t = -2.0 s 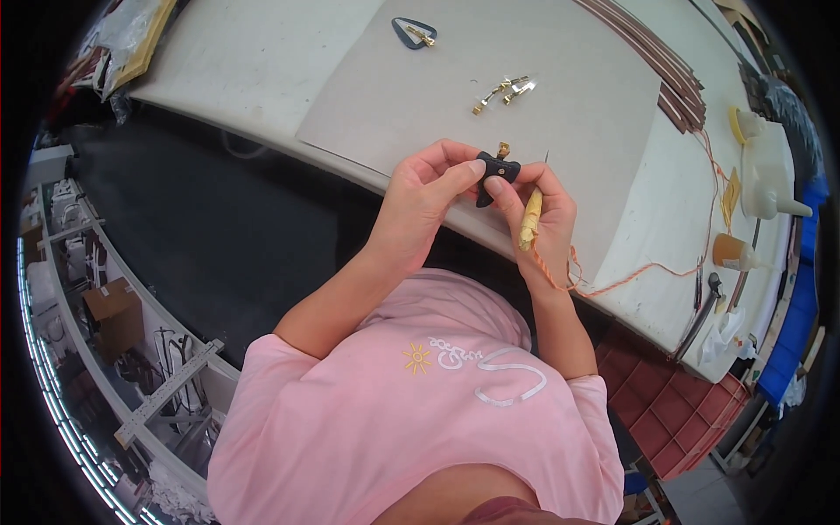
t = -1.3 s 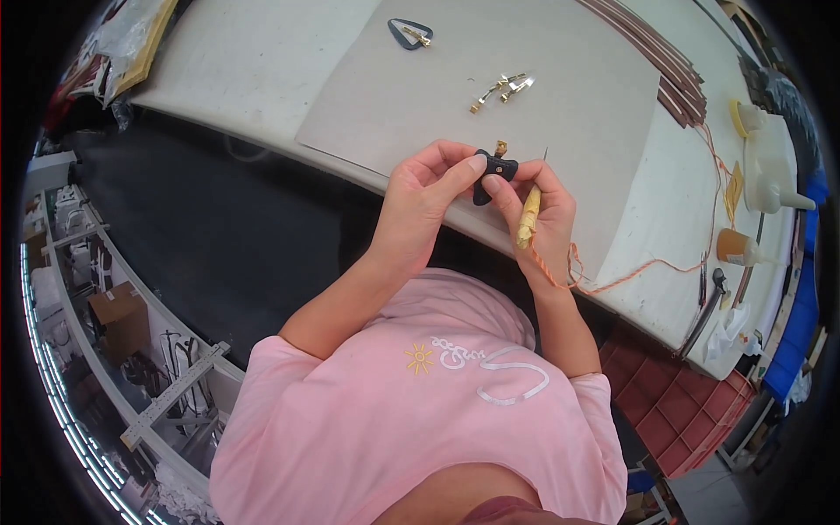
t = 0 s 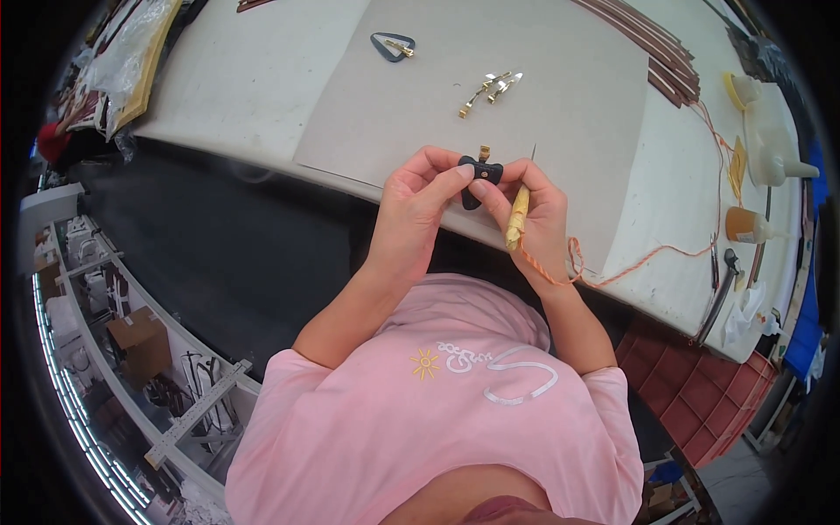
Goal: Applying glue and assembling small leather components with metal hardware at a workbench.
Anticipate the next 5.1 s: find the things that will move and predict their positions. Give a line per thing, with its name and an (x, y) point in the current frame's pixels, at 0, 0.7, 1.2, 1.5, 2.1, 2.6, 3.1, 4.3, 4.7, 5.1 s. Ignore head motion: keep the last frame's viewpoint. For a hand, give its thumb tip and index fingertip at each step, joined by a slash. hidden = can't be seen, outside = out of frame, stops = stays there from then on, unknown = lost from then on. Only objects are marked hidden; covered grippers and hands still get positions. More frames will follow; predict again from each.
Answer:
black triangular leather tab with gold hardware: (479, 176) (486, 169) (481, 166) (480, 172) (487, 194) (486, 203) (490, 198) (493, 197) (493, 193) (486, 192)
yellow-handled awl with orange cord: (518, 214) (535, 206) (532, 206) (534, 215) (532, 236) (524, 243) (548, 233) (537, 233) (555, 228) (529, 226)
left hand: (465, 168)/(465, 166) (462, 158)/(466, 160) (474, 166)/(471, 160) (470, 173)/(466, 165) (485, 198)/(487, 189) (482, 209)/(487, 198) (486, 203)/(487, 192) (493, 196)/(491, 194) stops
right hand: (477, 186)/(487, 184) (487, 175)/(490, 173) (489, 174)/(489, 173) (489, 181)/(487, 180) (512, 192)/(513, 176) (512, 202)/(511, 184) (509, 210)/(507, 192) (514, 196)/(513, 180) (520, 190)/(519, 176) (506, 192)/(517, 182)

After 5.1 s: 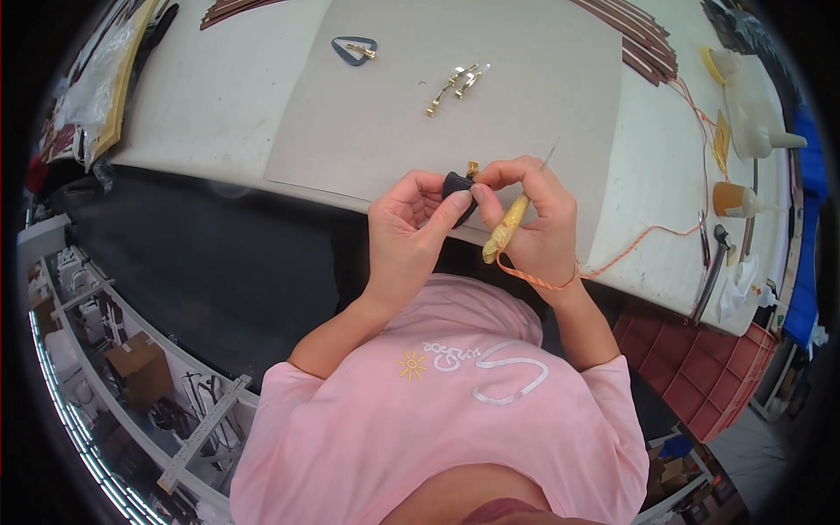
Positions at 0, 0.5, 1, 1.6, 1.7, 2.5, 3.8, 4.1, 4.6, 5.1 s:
yellow-handled awl with orange cord: (507, 226) (531, 218) (545, 221) (535, 209) (517, 219) (524, 227) (483, 245) (477, 251) (505, 242) (543, 223)
left hand: (465, 197)/(461, 192) (445, 186)/(445, 176) (439, 197)/(470, 202) (453, 188)/(450, 169) (451, 185)/(446, 164) (455, 196)/(450, 184) (451, 196)/(443, 184) (446, 193)/(437, 184) (436, 187)/(429, 177) (454, 188)/(444, 178)
right hand: (480, 192)/(490, 181) (492, 178)/(485, 160) (490, 184)/(470, 169) (488, 172)/(480, 162) (474, 188)/(474, 180) (479, 194)/(481, 188) (470, 210)/(470, 183) (469, 213)/(478, 197) (469, 214)/(474, 196) (496, 188)/(485, 182)

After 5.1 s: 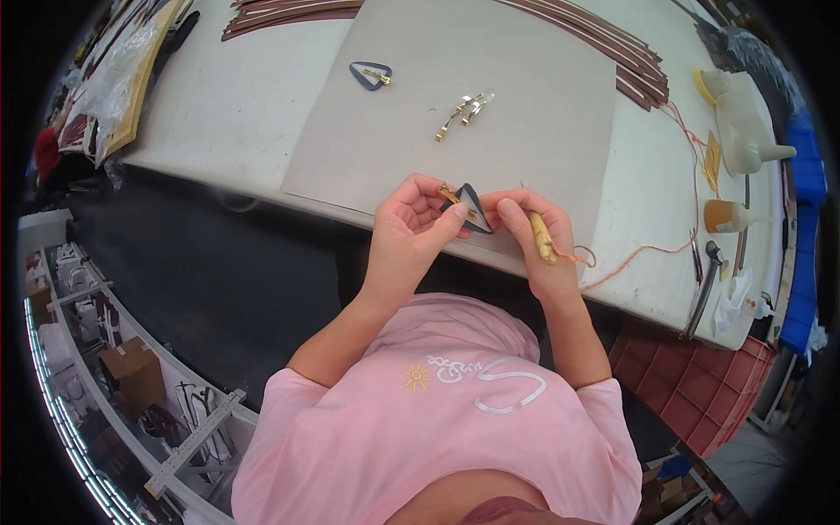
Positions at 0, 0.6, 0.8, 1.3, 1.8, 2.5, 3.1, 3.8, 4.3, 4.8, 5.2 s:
black triangular leather tab with gold hardware: (469, 210) (470, 209) (474, 207) (469, 208) (470, 204) (471, 210) (471, 203) (475, 205) (468, 203) (466, 191) (489, 166)
yellow-handled awl with orange cord: (542, 236) (514, 224) (531, 225) (506, 222) (523, 216) (503, 212) (533, 209) (539, 209) (537, 213) stops
left hand: (461, 203)/(452, 194) (471, 207)/(463, 196) (473, 206)/(464, 195) (464, 192)/(461, 189) (457, 180)/(458, 184) (467, 187)/(465, 190) (457, 169)/(457, 181) (458, 175)/(456, 186) (443, 170)/(447, 183) (437, 160)/(443, 172) (488, 193)/(483, 190)
right hand: (500, 204)/(489, 199) (483, 203)/(485, 204) (491, 199)/(487, 199) (482, 209)/(485, 205) (485, 197)/(483, 198) (477, 211)/(476, 209) (490, 190)/(479, 201) (495, 188)/(481, 198) (490, 200)/(484, 207) (490, 195)/(482, 202) (503, 185)/(508, 193)

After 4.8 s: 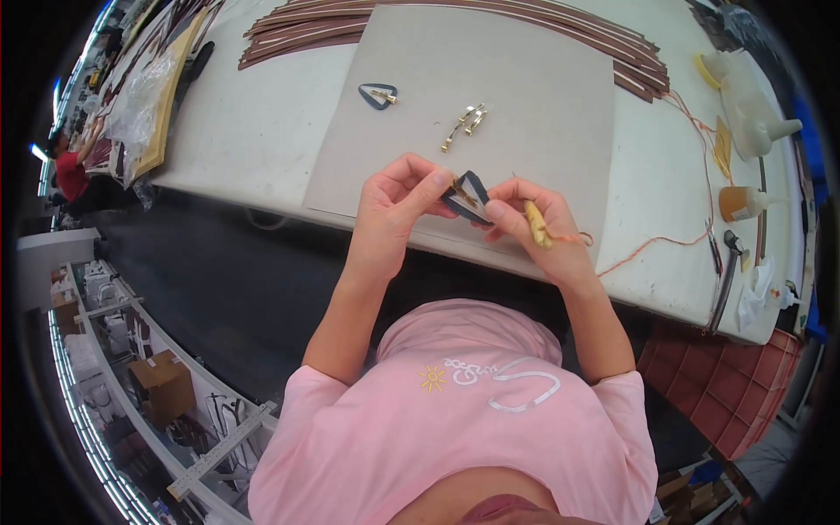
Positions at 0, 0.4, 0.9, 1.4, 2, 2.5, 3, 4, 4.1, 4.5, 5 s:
black triangular leather tab with gold hardware: (467, 198) (488, 173) (488, 179) (489, 194) (518, 175) (529, 131) (507, 115) (530, 177) (528, 176) stops
yellow-handled awl with orange cord: (537, 223) (541, 222) (549, 222) (545, 222) (629, 200) stops
squeeze bottle of amber glue: (739, 203) (739, 203) (739, 203) (739, 203) (739, 203) (739, 203) (765, 204) (667, 130) (667, 129) (662, 131) (655, 152)
left hand: (437, 172)/(445, 182) (488, 199)/(484, 196) (480, 195)/(484, 199) (472, 191)/(480, 188) (512, 145)/(514, 146) (537, 103)/(531, 107) (510, 87)/(507, 92) (535, 156)/(531, 154) (532, 155)/(530, 154) (531, 150)/(531, 150) (527, 150)/(527, 150)
right hand: (490, 200)/(484, 208) (503, 190)/(509, 198) (511, 188)/(506, 198) (507, 196)/(509, 201) (640, 180)/(592, 161) (745, 209)/(756, 219) (769, 201)/(773, 213) (723, 138)/(688, 112) (730, 147)/(691, 113) (724, 148)/(688, 116) (698, 160)/(680, 141)

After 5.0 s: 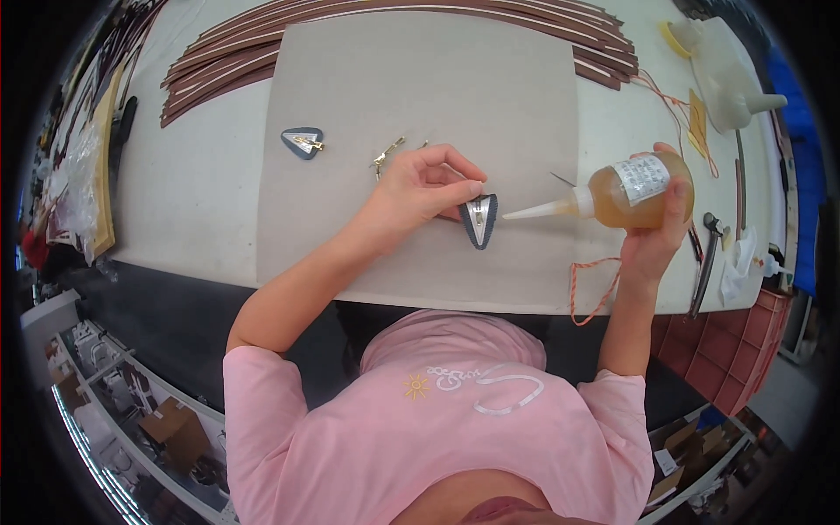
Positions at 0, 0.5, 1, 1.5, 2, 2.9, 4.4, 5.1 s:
squeeze bottle of amber glue: (637, 190) (628, 185) (618, 182) (621, 185) (620, 186) (615, 183) (614, 189) (610, 183)
left hand: (481, 187)/(481, 182) (480, 187)/(475, 182) (479, 186)/(475, 183) (481, 187)/(474, 184) (479, 184)/(474, 183) (477, 174)/(472, 172) (478, 177)/(472, 174) (476, 167)/(468, 168)
right hand: (684, 180)/(661, 148) (670, 173)/(649, 150) (667, 168)/(643, 145) (671, 171)/(645, 146) (672, 180)/(652, 147) (663, 166)/(639, 144) (675, 179)/(651, 148) (666, 171)/(644, 146)

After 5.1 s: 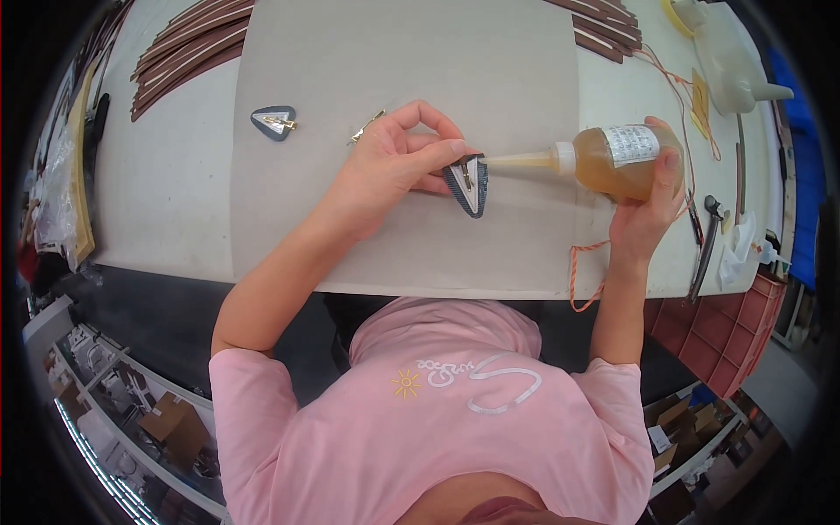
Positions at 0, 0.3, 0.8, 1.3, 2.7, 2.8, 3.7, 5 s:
black triangular leather tab with gold hardware: (467, 182) (468, 180) (468, 175) (467, 184) (464, 177) (464, 173) (472, 170) (486, 169)
squeeze bottle of amber glue: (622, 163) (623, 164) (621, 179) (626, 161) (660, 164) (641, 173) (627, 169) (593, 210)
left hand: (465, 141)/(456, 142) (464, 140)/(456, 141) (461, 135)/(458, 136) (466, 141)/(463, 143) (456, 144)/(455, 129) (458, 140)/(461, 123) (461, 141)/(465, 135) (457, 210)/(467, 198)
right hand: (677, 151)/(651, 122) (673, 153)/(647, 123) (670, 157)/(631, 124) (677, 148)/(652, 120) (714, 150)/(667, 112) (698, 154)/(661, 110) (672, 152)/(647, 125) (621, 170)/(561, 169)

